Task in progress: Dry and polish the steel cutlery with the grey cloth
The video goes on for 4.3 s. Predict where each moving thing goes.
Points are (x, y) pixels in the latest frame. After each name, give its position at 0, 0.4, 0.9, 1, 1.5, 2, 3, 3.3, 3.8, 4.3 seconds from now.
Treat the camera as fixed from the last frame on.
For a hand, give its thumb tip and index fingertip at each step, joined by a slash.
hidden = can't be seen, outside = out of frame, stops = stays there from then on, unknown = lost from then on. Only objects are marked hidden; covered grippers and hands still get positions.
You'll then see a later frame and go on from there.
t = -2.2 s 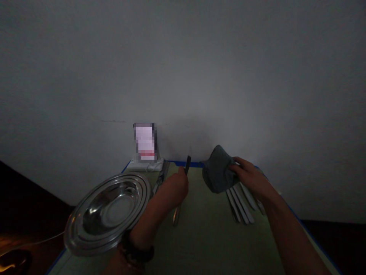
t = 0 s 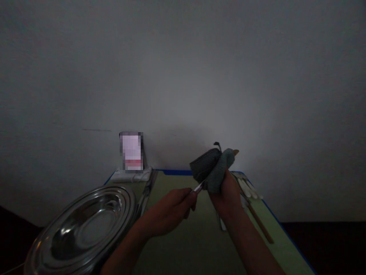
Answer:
grey cloth: (212, 169) (209, 168) (201, 174) (207, 173) (202, 175) (198, 174) (203, 163) (183, 172) (185, 172) (186, 166)
steel table knife: (204, 183) (205, 180) (199, 185) (204, 187) (210, 175) (206, 174) (195, 180) (187, 176) (189, 175) (187, 169)
left hand: (198, 192)/(193, 211) (198, 194)/(189, 216) (189, 207)/(189, 220) (185, 211)/(187, 228) (193, 204)/(191, 215) (192, 199)/(187, 213) (182, 196)/(178, 212) (177, 195)/(177, 206) (179, 196)/(178, 202) (176, 185)/(174, 194)
right hand: (223, 160)/(214, 159) (209, 170)/(210, 170) (212, 165)/(201, 170) (215, 164)/(201, 166) (212, 167)/(203, 166) (207, 167)/(197, 166) (215, 158)/(206, 152) (191, 166)/(185, 164) (191, 162)/(186, 161) (196, 159)/(183, 157)

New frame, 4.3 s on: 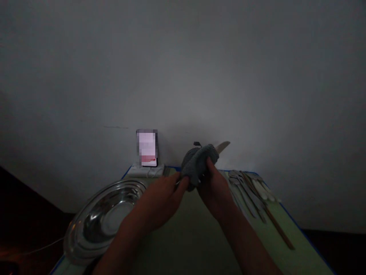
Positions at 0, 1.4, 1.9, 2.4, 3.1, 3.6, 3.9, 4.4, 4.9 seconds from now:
grey cloth: (198, 163) (203, 167) (197, 162) (198, 162) (202, 164) (212, 161) (207, 160) stops
steel table knife: (200, 167) (210, 166) (203, 162) (202, 164) (202, 170) (199, 184) (199, 180) (199, 176) (197, 183)
left hand: (189, 182)/(186, 190) (195, 191)/(187, 200) (183, 177)/(180, 195) (179, 187)/(181, 187) (191, 190)/(185, 209) (186, 201)/(179, 216) (187, 198)/(182, 207) (191, 197)/(185, 210) (188, 204)/(179, 221)
right hand: (208, 157)/(195, 155) (215, 156)/(202, 157) (206, 159)/(198, 157) (204, 161)/(197, 159) (211, 157)/(204, 159) (220, 154)/(216, 152) (216, 156)/(210, 153) (211, 157)/(204, 155) (211, 157)/(208, 153)

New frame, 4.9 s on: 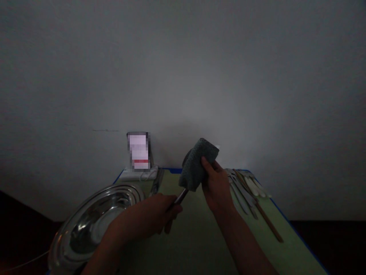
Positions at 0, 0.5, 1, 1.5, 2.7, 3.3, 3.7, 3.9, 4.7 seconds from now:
grey cloth: (198, 163) (206, 161) (205, 164) (193, 166) (194, 164) (190, 160) stops
steel table knife: (190, 185) (194, 184) (193, 187) (200, 163) (208, 157) (203, 156) (199, 156) stops
left hand: (181, 206)/(173, 224) (180, 208)/(174, 221) (182, 206)/(174, 222) (181, 183)/(180, 194) (188, 189)/(182, 213) (179, 186)/(181, 205) (182, 182)/(183, 203) (181, 180)/(183, 201) (181, 182)/(183, 204)
right hand: (203, 158)/(200, 154) (218, 153)/(209, 152) (219, 157)/(207, 156) (198, 162)/(191, 160) (194, 164)/(192, 159) (183, 173)/(185, 165) (180, 175)/(185, 166) stops

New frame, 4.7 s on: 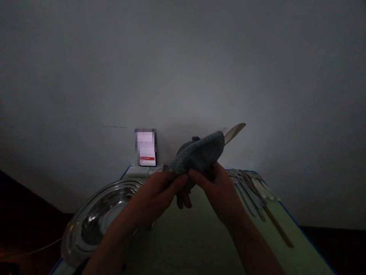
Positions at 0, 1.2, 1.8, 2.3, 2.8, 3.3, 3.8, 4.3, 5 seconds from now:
grey cloth: (197, 155) (199, 156) (196, 157) (197, 157) (197, 158) (196, 157) (196, 159) (199, 162) (203, 158)
steel table knife: (208, 153) (214, 150) (210, 152) (211, 151) (211, 152) (211, 151) (210, 153) (210, 154) (206, 163)
left hand: (189, 179)/(191, 201) (193, 186)/(189, 207) (191, 184)/(189, 213) (191, 183)/(190, 210) (189, 185)/(190, 210) (189, 186)/(189, 205) (191, 189)/(190, 208) (196, 196)/(189, 214) (190, 184)/(190, 193)
right hand: (190, 173)/(193, 163) (189, 172)/(193, 164) (189, 175)/(193, 165) (190, 176)/(193, 165) (189, 177)/(194, 166) (189, 177)/(193, 165) (194, 173)/(194, 167) (202, 163)/(194, 169) (202, 160)/(202, 154)

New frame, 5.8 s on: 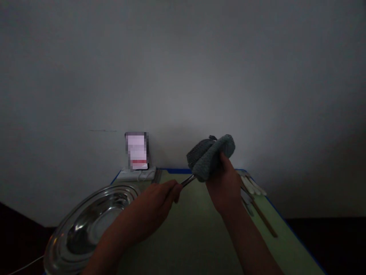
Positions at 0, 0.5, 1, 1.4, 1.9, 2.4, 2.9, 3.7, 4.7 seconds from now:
grey cloth: (210, 157) (206, 156) (204, 159) (201, 161) (196, 165) (197, 170) (195, 173) (191, 170) (196, 165)
steel table knife: (195, 176) (192, 176) (191, 178) (188, 180) (189, 180) (191, 184) (189, 189) (191, 174) (189, 172)
left hand: (181, 187)/(177, 203) (181, 191)/(176, 204) (180, 191)/(176, 204) (179, 190)/(176, 204) (181, 199)/(179, 206) (181, 205)/(177, 215) (177, 213)/(175, 228) (177, 197)/(182, 198) (178, 188)/(173, 201)
right hand: (221, 151)/(210, 146) (210, 154)/(207, 149) (211, 155)/(203, 148) (215, 152)/(203, 149) (207, 154)/(196, 155) (208, 156)/(198, 154) (205, 156)/(196, 156) (202, 159)/(194, 167) (206, 155)/(195, 162)

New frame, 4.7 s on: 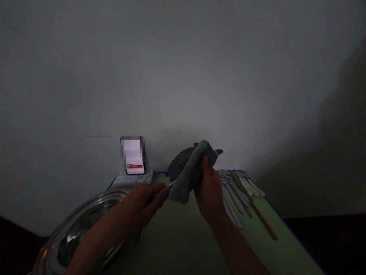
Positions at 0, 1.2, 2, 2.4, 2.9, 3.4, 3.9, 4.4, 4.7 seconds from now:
grey cloth: (190, 170) (187, 172) (210, 168) (208, 167) (187, 175) (222, 173) (185, 186) (184, 183) (183, 182)
steel table knife: (184, 176) (179, 172) (191, 189) (192, 191) (187, 179) (196, 192) (187, 180) (195, 182) (185, 183)
left hand: (172, 194)/(167, 208) (171, 191)/(170, 201) (170, 223)/(174, 224) (169, 230)/(184, 227) (166, 215)/(167, 221) (169, 226)/(173, 217) (172, 211)/(168, 227) (176, 210)/(174, 229) (176, 206)/(174, 219)
right hand: (200, 158)/(190, 166) (193, 162)/(186, 162) (218, 155)/(213, 156) (217, 158)/(208, 160) (199, 161)/(189, 164) (232, 152)/(225, 165) (199, 165)/(188, 173) unknown

